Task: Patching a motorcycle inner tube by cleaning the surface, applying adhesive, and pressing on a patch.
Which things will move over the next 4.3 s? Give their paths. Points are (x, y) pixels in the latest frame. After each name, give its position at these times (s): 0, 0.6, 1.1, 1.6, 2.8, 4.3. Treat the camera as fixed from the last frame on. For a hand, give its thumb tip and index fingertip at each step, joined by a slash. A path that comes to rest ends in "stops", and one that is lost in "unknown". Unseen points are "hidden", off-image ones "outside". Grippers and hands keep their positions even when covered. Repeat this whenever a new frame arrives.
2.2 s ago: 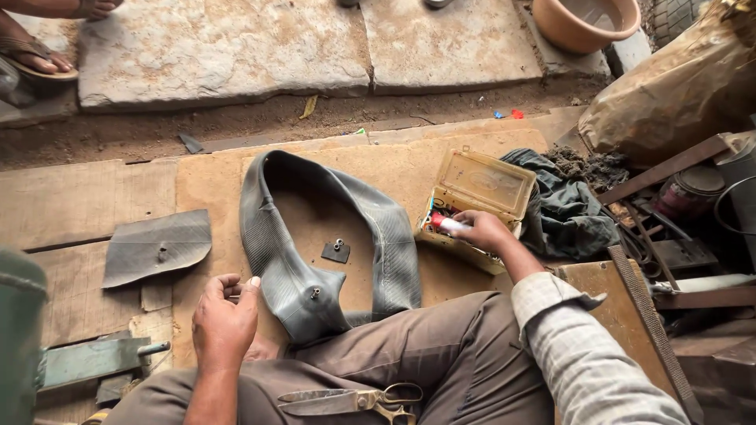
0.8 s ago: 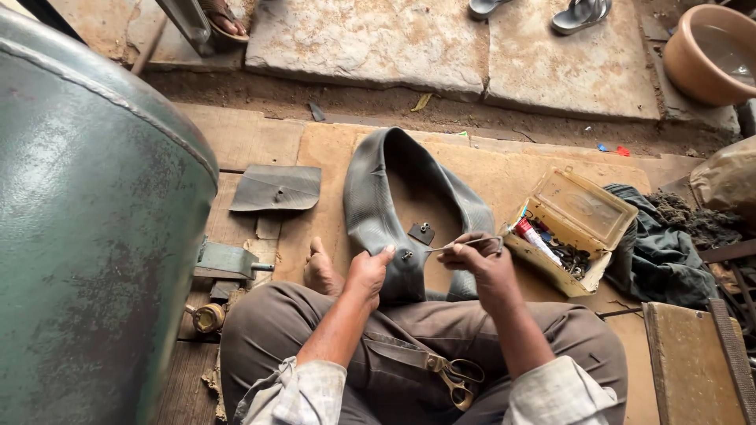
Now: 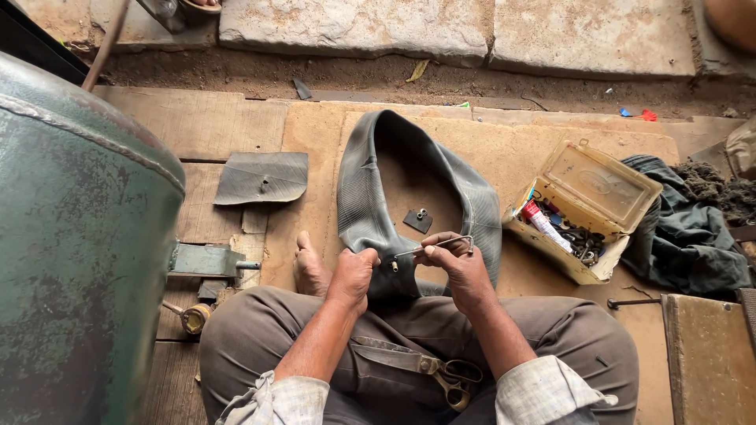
thin bent metal tool: (432, 246) (432, 248) (434, 248) (436, 248) (428, 248) (426, 281)
left hand: (377, 258)/(375, 260) (377, 257)/(377, 259) (376, 254)/(374, 252) (383, 241)/(384, 248) (381, 241)/(378, 243) (382, 249)/(382, 257)
right hand: (428, 248)/(426, 244) (429, 251)/(427, 247) (430, 251)/(429, 247) (433, 250)/(430, 247) (423, 250)/(422, 246) (422, 281)/(416, 272)

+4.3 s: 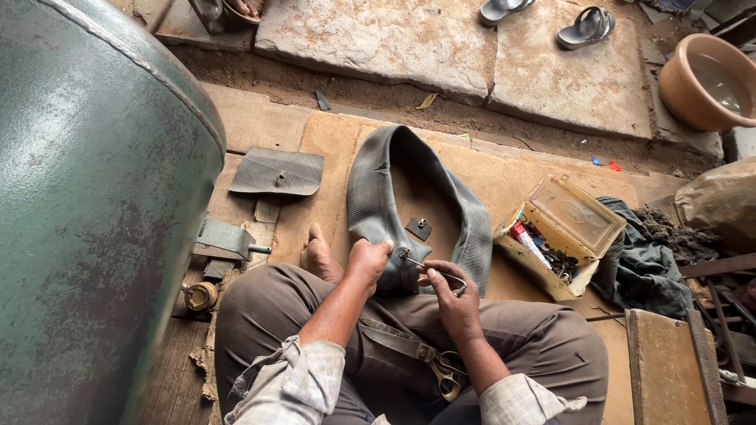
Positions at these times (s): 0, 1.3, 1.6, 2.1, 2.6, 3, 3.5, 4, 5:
thin bent metal tool: (435, 272) (419, 211) (422, 213) (442, 231) (422, 216) (411, 217) (416, 215) (414, 215) (429, 217)
left hand: (392, 245)/(390, 253) (390, 229)/(390, 241) (391, 230)/(388, 238) (392, 229)/(390, 240) (391, 229)/(391, 238) (389, 226)/(392, 240) (388, 226)/(393, 241) (389, 226)/(393, 243) (395, 231)/(387, 241)
right hand: (432, 271)/(426, 264) (410, 220)/(415, 223) (413, 220)/(416, 223) (440, 224)/(437, 228) (415, 216)/(416, 219) (402, 221)/(409, 219) (405, 220)/(409, 219) (405, 223)/(408, 221) (420, 221)/(419, 219)

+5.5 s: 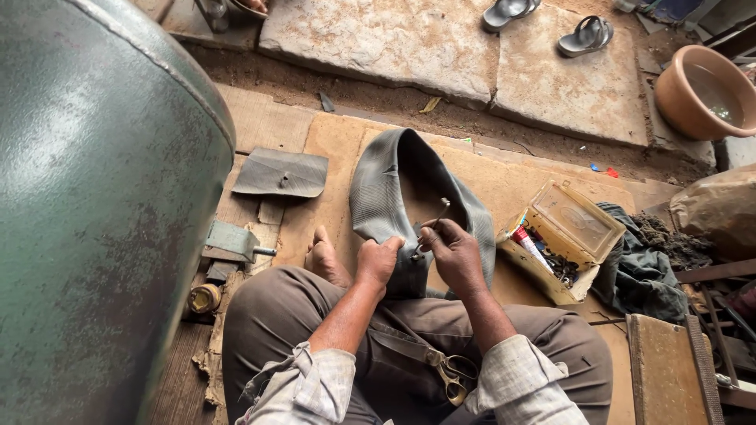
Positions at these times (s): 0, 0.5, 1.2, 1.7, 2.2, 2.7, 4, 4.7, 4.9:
thin bent metal tool: (432, 227) (440, 233) (439, 233) (444, 233) (444, 236) (442, 235) (445, 242) (446, 269) (459, 285)
right hand: (423, 231)/(421, 230) (438, 229)/(434, 230) (437, 230)/(433, 232) (440, 232)/(436, 234) (440, 233)/(437, 234) (439, 234)/(434, 236) (446, 240)/(442, 241) (450, 268)/(447, 260) (454, 286)/(448, 275)

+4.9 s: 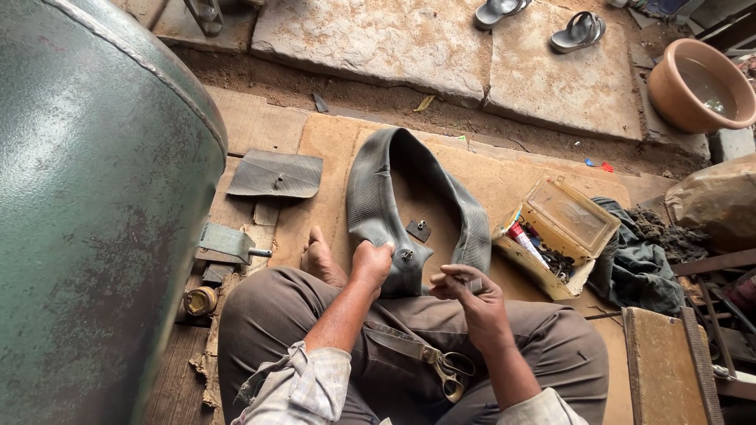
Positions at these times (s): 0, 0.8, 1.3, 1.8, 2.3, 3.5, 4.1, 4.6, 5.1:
thin bent metal tool: (455, 279) (433, 254) (422, 253) (424, 256) (424, 267) (425, 268) (425, 266) (424, 270) (419, 271)
right hand: (450, 280)/(444, 269) (433, 258)/(428, 251) (430, 257)/(421, 256) (431, 263)/(421, 259) (427, 271)/(422, 263) (423, 274)/(420, 264) (428, 271)/(422, 261) (424, 275)/(420, 265) (417, 280)/(415, 262)

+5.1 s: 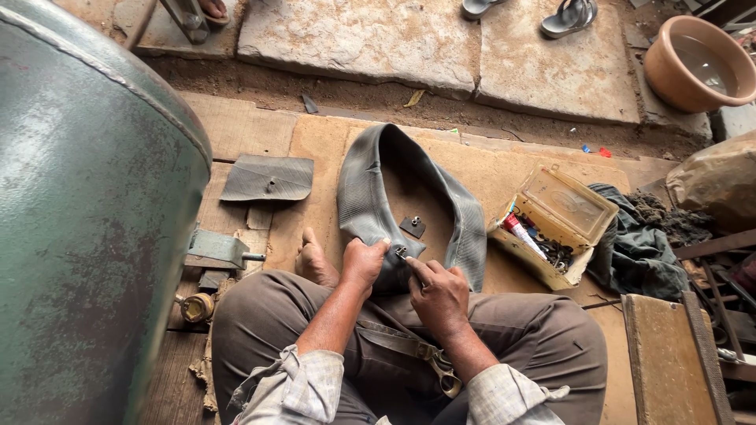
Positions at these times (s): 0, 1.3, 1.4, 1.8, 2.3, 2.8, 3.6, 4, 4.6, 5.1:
thin bent metal tool: (412, 268) (415, 241) stops
right hand: (411, 277)/(408, 259) (418, 241)/(412, 242) (418, 241)/(411, 243) (417, 241)/(411, 242) (419, 241)/(411, 243) (421, 244)/(413, 244) (418, 249)/(413, 245) (419, 250)/(414, 247) (423, 243)/(416, 240) (426, 247)/(417, 244)

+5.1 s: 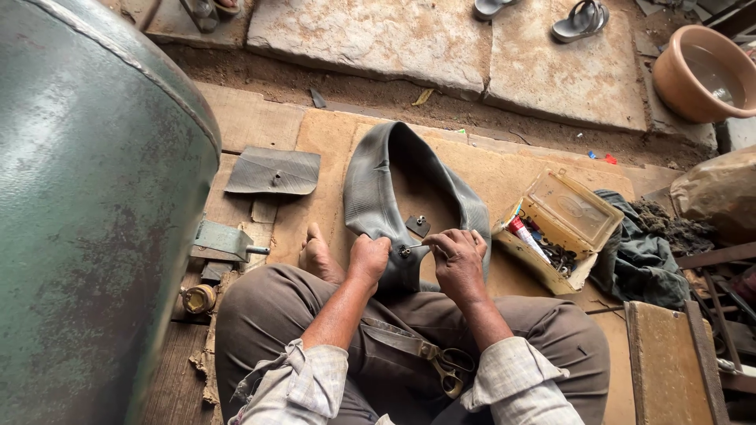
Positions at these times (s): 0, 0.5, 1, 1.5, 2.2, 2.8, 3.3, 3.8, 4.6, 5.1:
thin bent metal tool: (425, 246) (426, 256) (419, 269) stops
right hand: (433, 248)/(424, 245) (432, 260)/(425, 256) (422, 275)/(424, 271) (413, 277)/(417, 274) (409, 275)/(411, 273) (409, 274)/(411, 272) (407, 273)/(410, 270) (408, 273)/(410, 271) (410, 275)/(413, 274) (413, 276)/(417, 275)

